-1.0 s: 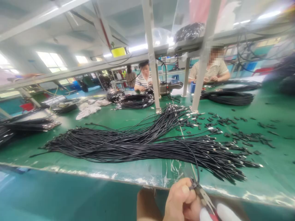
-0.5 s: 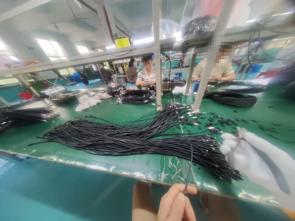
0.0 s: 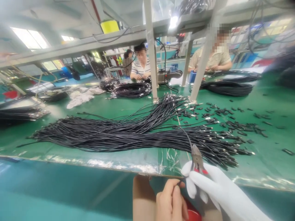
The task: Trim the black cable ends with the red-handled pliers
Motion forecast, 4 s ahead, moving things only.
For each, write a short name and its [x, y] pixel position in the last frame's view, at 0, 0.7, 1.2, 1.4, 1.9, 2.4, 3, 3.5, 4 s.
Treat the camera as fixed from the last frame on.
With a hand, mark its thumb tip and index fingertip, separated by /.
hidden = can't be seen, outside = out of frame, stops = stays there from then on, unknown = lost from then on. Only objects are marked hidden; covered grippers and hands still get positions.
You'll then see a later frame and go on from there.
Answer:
red-handled cutting pliers: [199, 167] [209, 189] [216, 184] [217, 182] [217, 185] [215, 177] [212, 177] hidden hidden
single black cable: [191, 145] [198, 161] [206, 160] [207, 159] [206, 161] [206, 159] [204, 157] [203, 158] [205, 157]
left hand: [178, 182]/[186, 187] [179, 191]/[189, 191] [180, 188]/[186, 195] [186, 188]/[190, 193] [182, 190]/[186, 197] [196, 208]/[190, 201] [191, 198]/[195, 196] [190, 202]/[195, 210] [188, 196]/[190, 205]
right hand: [186, 170]/[182, 175] [191, 187]/[188, 187] [203, 184]/[194, 184] [205, 183]/[195, 183] [205, 189]/[198, 188] [206, 179]/[201, 184] [202, 172]/[198, 177] unknown

